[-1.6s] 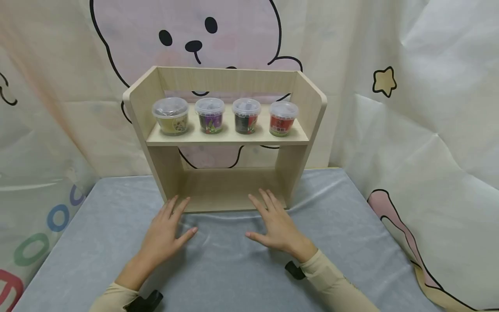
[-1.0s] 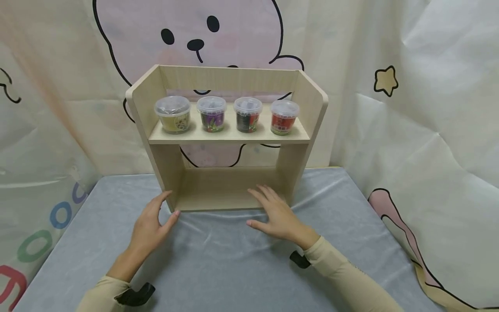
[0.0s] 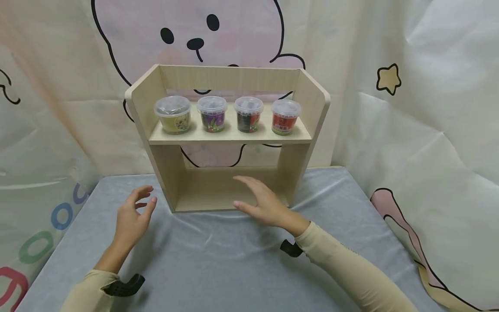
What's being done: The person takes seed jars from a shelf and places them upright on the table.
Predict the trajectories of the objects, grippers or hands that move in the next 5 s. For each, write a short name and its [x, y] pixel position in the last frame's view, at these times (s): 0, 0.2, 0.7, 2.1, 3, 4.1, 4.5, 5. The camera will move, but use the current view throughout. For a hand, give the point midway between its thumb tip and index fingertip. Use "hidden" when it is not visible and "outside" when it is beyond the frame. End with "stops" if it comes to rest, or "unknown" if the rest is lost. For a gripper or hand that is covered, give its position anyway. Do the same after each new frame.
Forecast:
wide clear seed jar with yellow label: [174, 114] [174, 114] [174, 114] [174, 114] [174, 114] [165, 117] [169, 119] [175, 126]
left hand: [154, 193] [153, 189] [160, 176] [162, 170] stops
right hand: [237, 191] [235, 187] [230, 179] [196, 127] [178, 107] [168, 109] [169, 113] [177, 119]

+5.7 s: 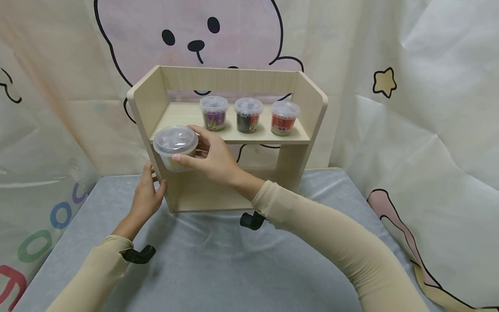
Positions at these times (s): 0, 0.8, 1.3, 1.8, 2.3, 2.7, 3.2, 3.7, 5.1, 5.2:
wide clear seed jar with yellow label: [176, 146] [188, 174] [192, 196] [193, 208] [189, 215] [184, 225] stops
right hand: [184, 141] [195, 170] [198, 193] [198, 207] [195, 213] [190, 221] [190, 227] [191, 226] [203, 173] [204, 169]

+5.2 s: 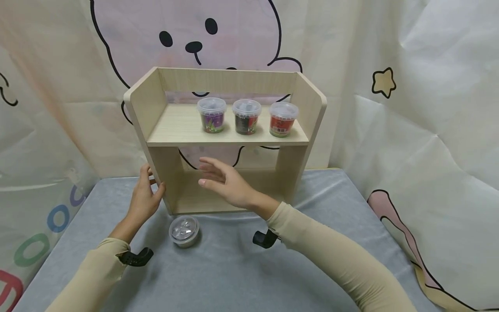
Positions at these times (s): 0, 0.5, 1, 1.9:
right hand: [202, 171] [211, 147] [221, 123] [214, 106]

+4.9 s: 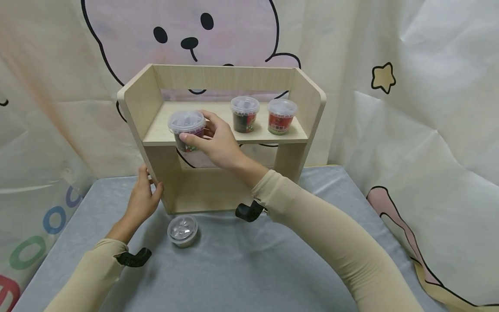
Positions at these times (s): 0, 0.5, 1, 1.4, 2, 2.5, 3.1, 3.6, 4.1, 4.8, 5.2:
clear seed jar with purple label: [187, 131] [187, 145] [201, 164] [208, 172] [208, 186] [209, 202] [212, 216] [215, 225] [215, 228] stops
right hand: [190, 123] [192, 138] [205, 160] [211, 170] [211, 185] [213, 202] [215, 216] [219, 225] [218, 229] [218, 228] [221, 222]

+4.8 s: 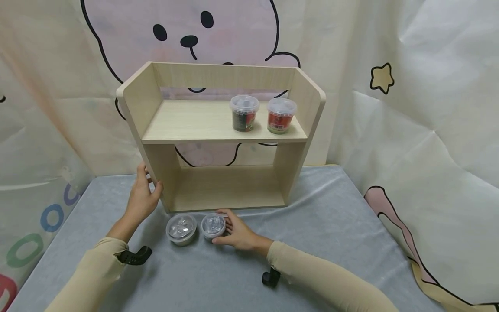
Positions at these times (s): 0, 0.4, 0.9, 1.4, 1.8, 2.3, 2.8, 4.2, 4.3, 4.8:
right hand: [217, 227] [220, 220] [224, 215] [230, 200] [234, 184] [243, 167] [255, 145] [252, 107] [249, 105] [246, 102]

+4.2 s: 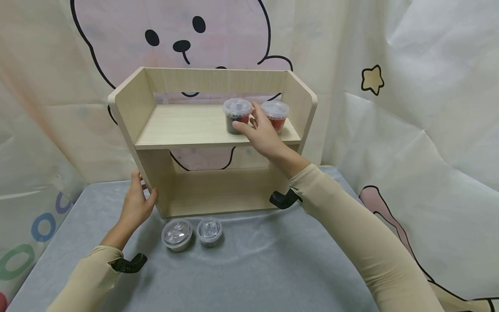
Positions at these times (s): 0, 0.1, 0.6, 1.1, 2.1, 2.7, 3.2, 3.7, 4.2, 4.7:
clear seed jar with black seeds and red label: [238, 116] [237, 116] [238, 116] [236, 116] [234, 122] [236, 130] [236, 144] [239, 159] [239, 175] [234, 193]
right hand: [245, 110] [242, 108] [239, 105] [238, 106] [237, 113] [242, 123] [242, 138] [244, 155] [244, 172] [239, 192]

